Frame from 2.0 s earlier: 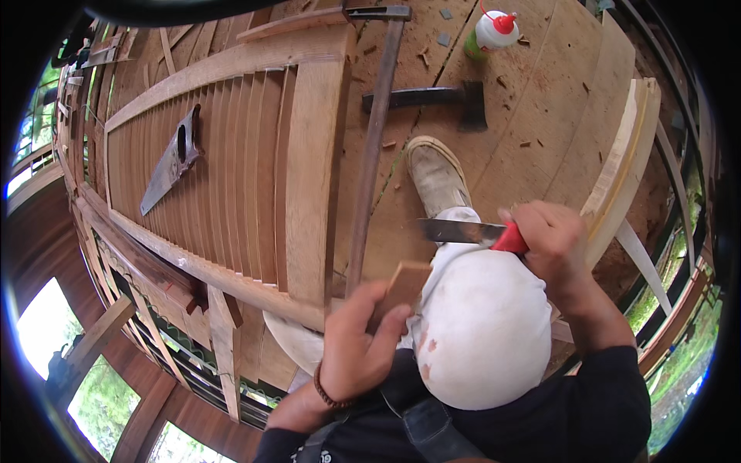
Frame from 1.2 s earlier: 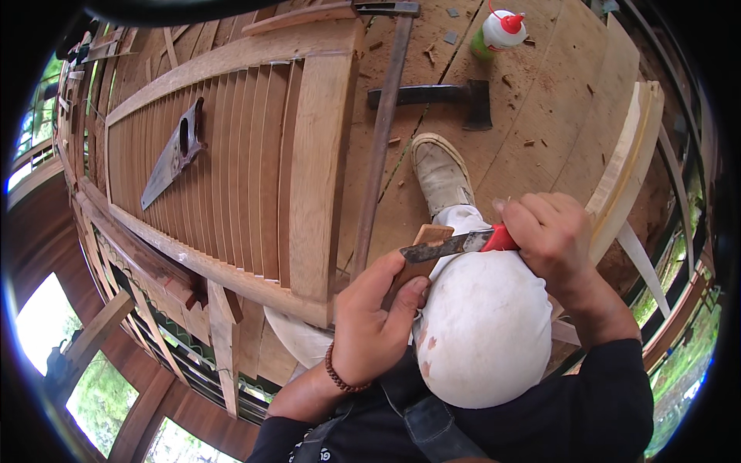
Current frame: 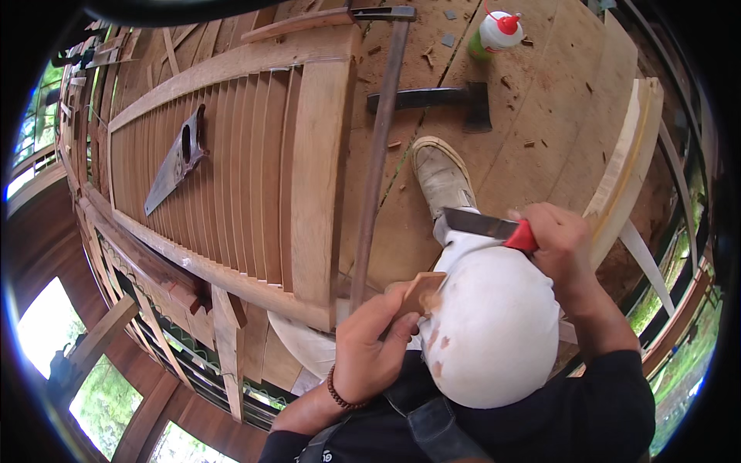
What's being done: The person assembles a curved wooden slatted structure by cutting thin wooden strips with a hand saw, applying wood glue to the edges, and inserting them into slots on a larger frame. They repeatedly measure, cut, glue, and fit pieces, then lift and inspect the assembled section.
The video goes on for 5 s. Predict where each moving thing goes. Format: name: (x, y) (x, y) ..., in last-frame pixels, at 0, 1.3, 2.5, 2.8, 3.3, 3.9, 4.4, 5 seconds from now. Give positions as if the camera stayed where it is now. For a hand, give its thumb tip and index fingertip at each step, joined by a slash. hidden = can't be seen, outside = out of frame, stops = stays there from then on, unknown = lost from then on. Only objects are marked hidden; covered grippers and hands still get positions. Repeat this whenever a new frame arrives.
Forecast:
red-handled knife: (507, 231) (481, 241) (505, 186) (494, 134) (482, 151) hidden hidden hidden
thin wooden slat: (410, 303) (422, 274) (399, 277) (225, 274) (255, 236) (276, 240) (266, 256) (246, 335)
left hand: (414, 305)/(412, 269) (418, 288)/(427, 247) (389, 283)/(389, 249) (166, 237)/(152, 197) (167, 292)/(170, 269) (205, 291)/(205, 274) (220, 303)/(206, 299) (224, 284)/(219, 280)
right hand: (517, 229)/(526, 227) (504, 219)/(514, 223) (505, 199)/(515, 189) (501, 155)/(504, 148) (490, 137)/(495, 120) (378, 154)/(372, 146) (331, 158)/(330, 150) (221, 119)/(197, 121)

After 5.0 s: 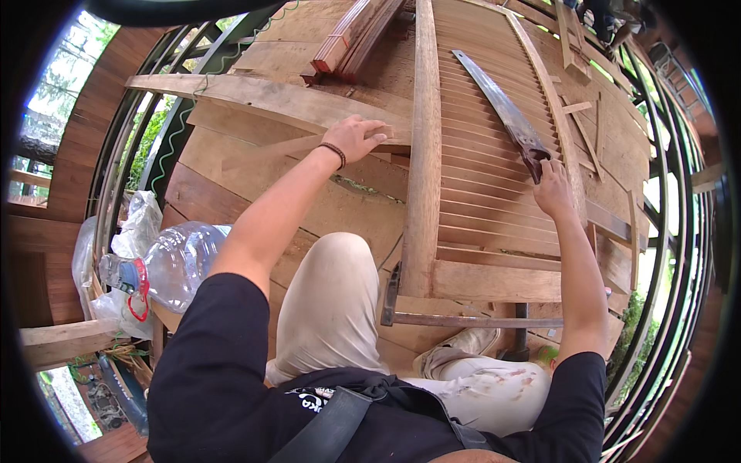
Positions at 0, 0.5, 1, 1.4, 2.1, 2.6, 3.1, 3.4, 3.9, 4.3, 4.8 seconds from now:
thin wooden slat: (303, 145) (320, 135) (327, 133) (322, 134) (319, 133) (316, 134) (313, 132) (313, 128) (436, 100) (524, 209) (500, 228)
hand saw: (509, 113) (515, 113) (412, 178) (395, 190) (399, 192) (409, 190) (499, 220) (648, 344) (606, 339) (594, 335) (577, 340)
left hand: (383, 136)/(381, 126) (390, 126)/(387, 127) (394, 124)/(390, 131) (396, 125)/(387, 132) (391, 126)/(383, 130) (388, 126)/(381, 129) (387, 127)/(381, 126) (378, 127)/(376, 119) (458, 92)/(458, 81) (598, 200)/(597, 195) (603, 226)/(603, 221)
right hand: (539, 182)/(542, 159) (527, 161)/(531, 160) (420, 245)/(429, 246) (396, 267)/(407, 270) (378, 276)/(390, 282) (382, 278)/(392, 286) (429, 304)/(443, 303) (588, 410)/(588, 412) (560, 376)/(555, 381) (545, 366)/(542, 371) (534, 369)/(530, 374)

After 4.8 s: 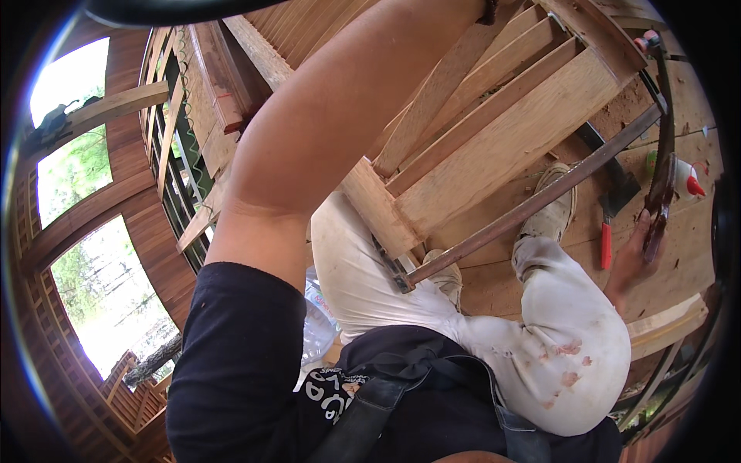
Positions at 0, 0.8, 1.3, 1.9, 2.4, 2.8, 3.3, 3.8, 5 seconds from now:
red-handled knife: (606, 229) (606, 229) (603, 231) (591, 282) (587, 280) (590, 291) (586, 281) (590, 286) (585, 278)
thin wooden slat: (440, 90) (546, 87) (534, 208) (525, 253) (528, 256) (536, 269) (533, 263) (541, 271) (526, 262)
hand saw: (665, 162) (658, 163) (647, 160) stops
left hand: outside (587, 47)/(573, 40) (565, 178)/(558, 165) (551, 251)/(549, 256) (539, 268)/(534, 273) (535, 281)/(530, 280) (537, 276)/(535, 272) (542, 288)/(535, 273) (527, 272)/(530, 265)
right hand: (645, 211)/(646, 217) (590, 202)/(596, 183) (594, 250)/(607, 240) (605, 283)/(620, 287) (605, 272)/(617, 294) (611, 280)/(616, 307) (608, 273)/(617, 293) (608, 276)/(615, 299) (606, 270)/(615, 289)

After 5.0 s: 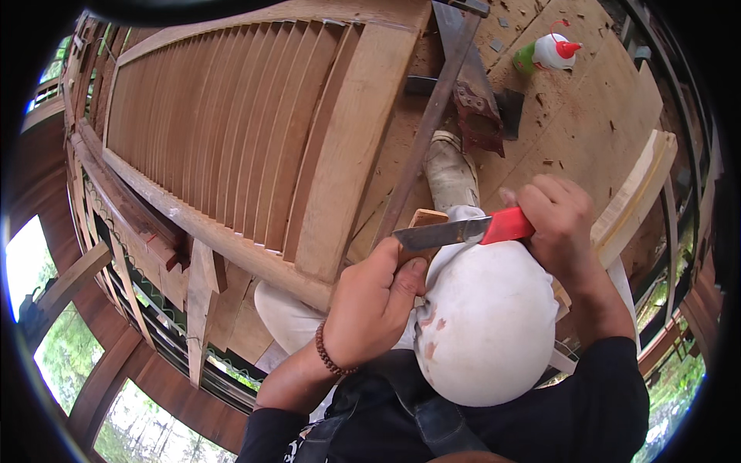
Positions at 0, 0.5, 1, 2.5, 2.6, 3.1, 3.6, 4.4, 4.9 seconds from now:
thin wooden slat: (412, 255) (422, 262) (410, 253) (405, 269) (406, 269) (417, 266) (412, 270) stops
left hand: (416, 264)/(422, 254) (428, 279)/(420, 262) (418, 258)/(423, 258) (426, 246)/(425, 246) (429, 246)/(427, 248) (421, 266)/(427, 261) (416, 248)/(440, 255) (408, 255)/(433, 264) (407, 246)/(429, 261)

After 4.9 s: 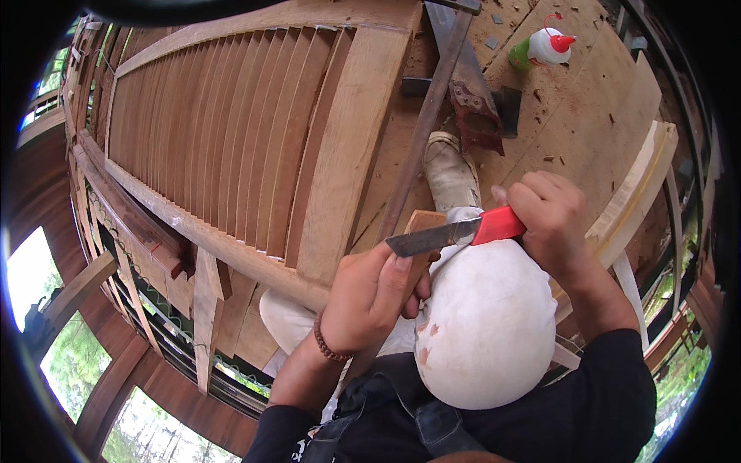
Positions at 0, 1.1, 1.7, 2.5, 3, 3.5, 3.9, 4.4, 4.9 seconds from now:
red-handled knife: (474, 230) (509, 223) (477, 238) (470, 231) (475, 234) (539, 150) (539, 172) (523, 151) (526, 156)
thin wooden slat: (408, 272) (412, 285) (403, 278) (399, 264) (415, 264) (368, 291) (288, 252) (271, 155) (273, 167)
left hand: (404, 250)/(427, 263) (402, 275)/(415, 288) (396, 257)/(419, 269) (401, 253)/(422, 258) (407, 263)/(424, 265) (375, 228)/(397, 208) (258, 163)/(287, 163) outside (282, 22)/(292, 30)
right hand: (504, 203)/(521, 210) (518, 203)/(536, 217) (513, 207)/(522, 211) (498, 198)/(526, 211) (504, 198)/(529, 214) (532, 172)/(544, 174) (538, 184)/(550, 175) (520, 155)/(534, 136) (519, 161)/(532, 141)

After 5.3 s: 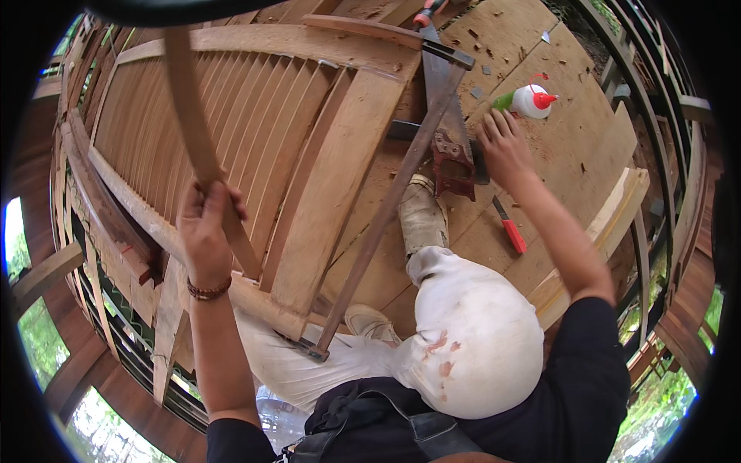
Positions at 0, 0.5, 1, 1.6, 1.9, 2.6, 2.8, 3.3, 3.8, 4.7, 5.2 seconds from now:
thin wooden slat: (201, 150) (191, 197) (246, 175) (237, 176) (238, 176) (248, 179) (252, 179) (257, 178) stops
green and white glue bottle: (522, 102) (551, 129) (534, 143) (516, 149) (511, 155) (619, 150) (554, 145) (544, 121) (518, 111) stops
left hand: (218, 186)/(224, 172) (177, 192)/(176, 180) (224, 174)/(225, 164) (225, 175)/(222, 166) (226, 174)/(224, 165) (237, 178)/(235, 170) (240, 177)/(239, 169) (246, 175)/(244, 168) stops
right hand: (488, 143)/(483, 122) (539, 115)/(546, 104) (610, 184)/(579, 75) (539, 178)/(561, 66) (528, 193)/(563, 73) (714, 239)/(682, 99) (601, 162)/(603, 63) (588, 129)/(587, 48) (511, 116)/(571, 34) (512, 120)/(577, 39) (535, 109)/(578, 48)

